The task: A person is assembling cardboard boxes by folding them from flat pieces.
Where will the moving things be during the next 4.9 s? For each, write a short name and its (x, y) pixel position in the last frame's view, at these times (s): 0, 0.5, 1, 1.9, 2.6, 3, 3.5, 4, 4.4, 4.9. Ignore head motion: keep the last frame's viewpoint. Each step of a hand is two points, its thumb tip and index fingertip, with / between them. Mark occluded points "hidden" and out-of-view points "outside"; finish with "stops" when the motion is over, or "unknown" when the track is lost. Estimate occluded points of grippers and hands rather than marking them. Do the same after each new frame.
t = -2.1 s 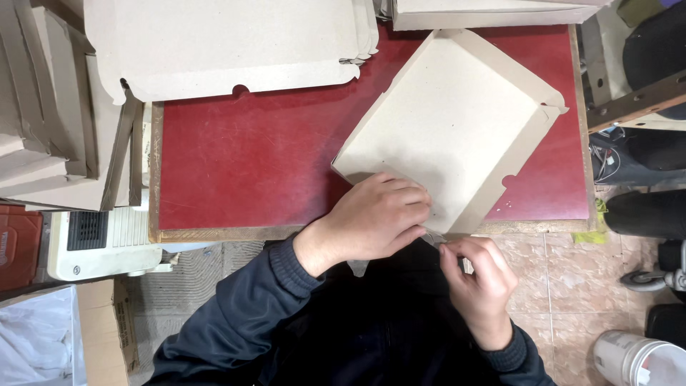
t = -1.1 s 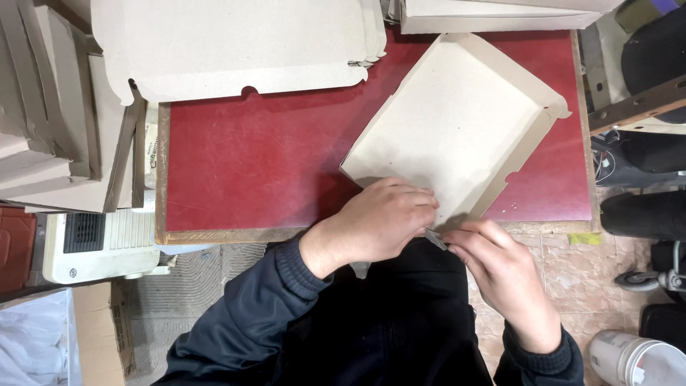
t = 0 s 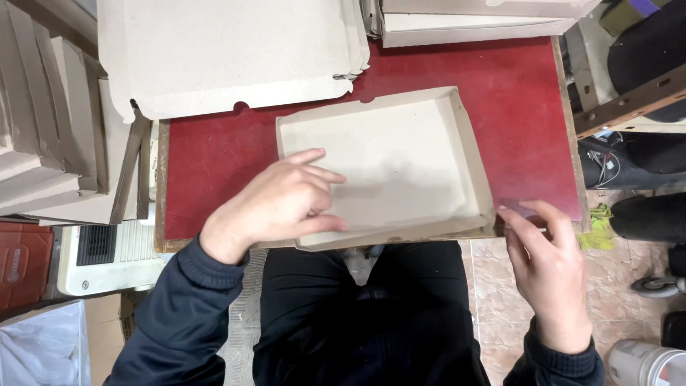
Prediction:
folded cardboard box tray: (384, 169) (364, 170) (365, 171) (364, 169) (366, 168) (367, 170) (368, 170) (371, 176) (376, 183) (407, 190)
left hand: (346, 234)/(304, 225) (429, 246)/(433, 235) (428, 228)/(436, 227) (428, 224)/(431, 232) (438, 227)/(428, 236) (442, 234)/(456, 233) (438, 232)/(450, 232) (445, 263)/(456, 236) (296, 217)/(294, 204) (330, 265)/(328, 248)
right hand: (513, 227)/(505, 209) (461, 233)/(459, 222) (464, 225)/(463, 220) (462, 226)/(460, 221) (469, 230)/(467, 230) (464, 227)/(463, 227) (462, 228)/(461, 225) (510, 231)/(495, 236) (507, 233)/(496, 227) (504, 225)/(508, 204)

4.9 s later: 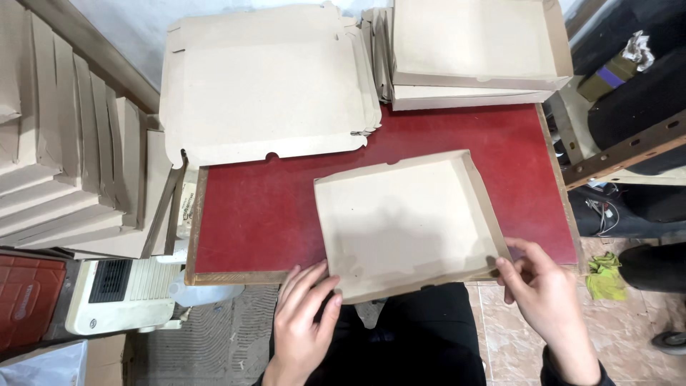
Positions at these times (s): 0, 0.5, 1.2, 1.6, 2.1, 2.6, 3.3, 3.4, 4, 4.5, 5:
folded cardboard box tray: (407, 227) (449, 225) (428, 229) (413, 245) (401, 285) (391, 264) (366, 200) stops
die-cut cardboard box piece: (263, 84) (263, 84) (260, 84) (247, 53) (343, 151) (244, 107) (229, 183) (253, 208) (363, 224) (360, 226) (387, 240)
left hand: (337, 295)/(336, 280) (358, 300)/(361, 283) (241, 155)/(240, 148) (120, 55)/(153, 45) (190, 156)/(200, 165) (92, 136)/(92, 130) (211, 250)/(198, 260) (239, 262)/(221, 273) (309, 280)/(286, 309) (316, 300)/(311, 325) (321, 314)/(318, 310)
right hand: (499, 263)/(502, 243) (545, 272)/(545, 267) (513, 282)/(521, 250) (492, 292)/(490, 281) (488, 297)/(487, 287) (434, 309)/(432, 285) (420, 294)/(417, 279) (418, 309)/(413, 287) (525, 346)/(482, 286) (468, 324)/(474, 264) (480, 311)/(477, 284)

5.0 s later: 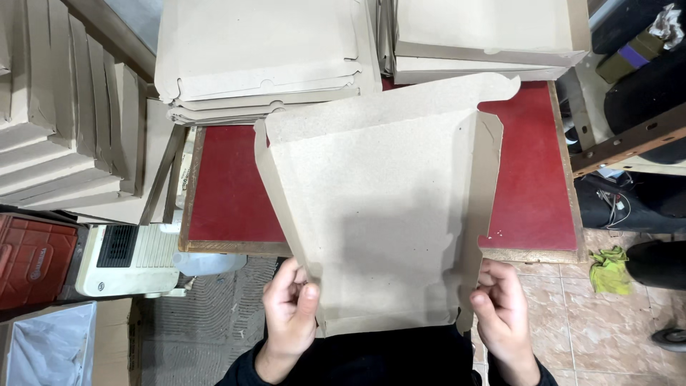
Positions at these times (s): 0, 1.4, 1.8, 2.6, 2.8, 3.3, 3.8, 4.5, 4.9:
die-cut cardboard box piece: (381, 214) (398, 232) (408, 272) (386, 290) (384, 288) (385, 287) (387, 284) (385, 282) (381, 281)
left hand: (312, 286)/(311, 283) (292, 196)/(292, 175) (321, 216)/(322, 187) (340, 269)/(357, 243) (352, 264)/(352, 243) (353, 265)/(348, 254) (352, 272)/(328, 243) (336, 263)/(328, 246) (343, 251)/(339, 230)
right hand: (476, 295)/(475, 267) (533, 276)/(546, 230) (419, 193)/(415, 157) (403, 247)/(401, 241) (403, 243)/(404, 239) (412, 243)/(409, 240) (408, 242)/(404, 241) (403, 249)/(394, 244) (401, 247)/(389, 240)

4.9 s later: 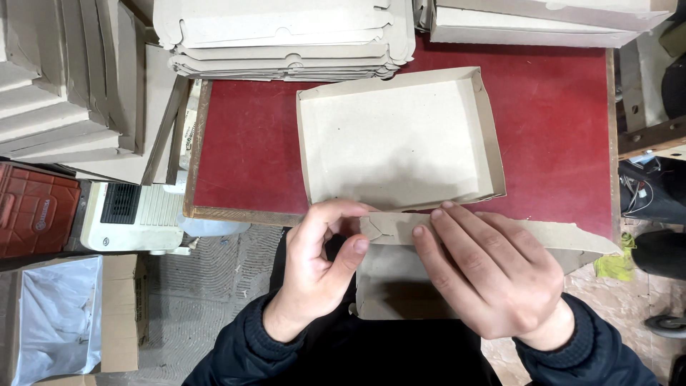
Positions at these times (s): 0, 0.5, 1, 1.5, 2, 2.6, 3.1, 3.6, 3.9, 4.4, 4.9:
die-cut cardboard box piece: (407, 273) (412, 274) (409, 273) (404, 245) (405, 243) (395, 246) (392, 247) (390, 248) (391, 251) (383, 253) (379, 252)
left hand: (366, 238)/(361, 213) (373, 248)/(367, 222) (351, 248)/(360, 226) (279, 195)/(291, 182) (292, 171)/(306, 162) (295, 131)/(314, 131) (294, 134)/(313, 133) (291, 138)/(311, 136) (292, 141)/(311, 140) (288, 145)/(306, 143) (277, 153)/(296, 150)
right hand: (433, 239)/(419, 229) (437, 238)/(425, 232) (437, 236)/(431, 233) (537, 239)/(570, 174) (524, 211)/(519, 189) (490, 209)/(517, 195) (487, 208)/(525, 184) (490, 227)/(515, 195) (482, 232)/(519, 192) (470, 228)/(495, 186) (462, 223)/(479, 183)

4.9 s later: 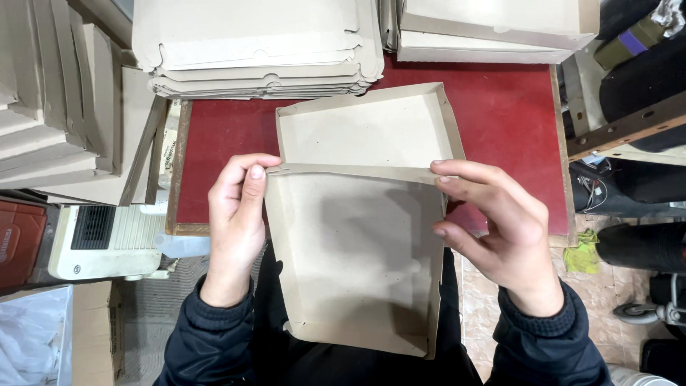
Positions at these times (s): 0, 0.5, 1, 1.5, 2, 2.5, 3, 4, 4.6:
die-cut cardboard box piece: (359, 255) (355, 264) (361, 266) (372, 270) (371, 260) (386, 268) (381, 266) (366, 274) (330, 230)
left hand: (258, 167)/(276, 164) (256, 185)/(273, 181) (273, 207)/(275, 195) (275, 214)/(277, 203) (264, 227)/(268, 212) (385, 229)/(392, 216) (377, 225)/(383, 219) (375, 241)/(377, 233) (136, 227)/(128, 196)
right hand: (432, 223)/(444, 186) (429, 226)/(437, 193) (438, 238)/(444, 211) (459, 218)/(454, 200) (441, 252)/(444, 209) (421, 264)/(422, 232) (419, 260)/(416, 228) (404, 278)/(400, 239) (535, 266)/(552, 195)

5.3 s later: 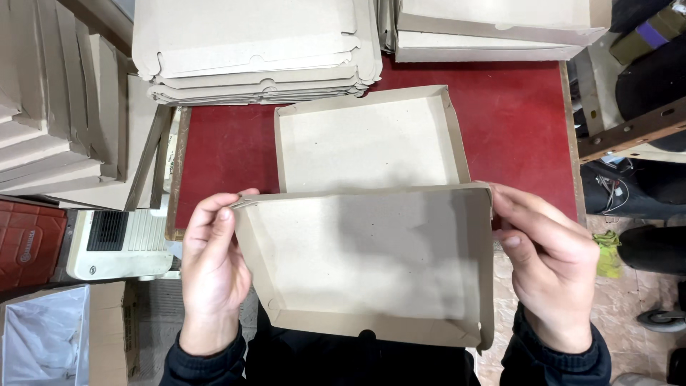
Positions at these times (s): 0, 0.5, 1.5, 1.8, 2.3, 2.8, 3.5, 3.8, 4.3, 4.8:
die-cut cardboard box piece: (370, 264) (370, 285) (339, 292) (344, 294) (320, 269) (309, 262) (315, 259) (316, 259) (325, 244) (324, 214)
left hand: (228, 211)/(233, 200) (249, 196)/(257, 191) (249, 182)/(261, 178) (248, 190)/(259, 184) (414, 283)/(399, 250) (428, 269)/(411, 269) (433, 263)/(416, 280) (432, 267)/(413, 276) (366, 166)/(333, 154) (419, 284)/(406, 260)
right hand: (502, 234)/(496, 199) (492, 238)/(463, 214) (457, 222)/(432, 207) (454, 234)/(438, 206) (425, 198)/(426, 180) (424, 219)/(418, 193) (439, 234)/(433, 219) (462, 214)/(452, 196) (438, 311)/(429, 255) (452, 248)/(447, 237)

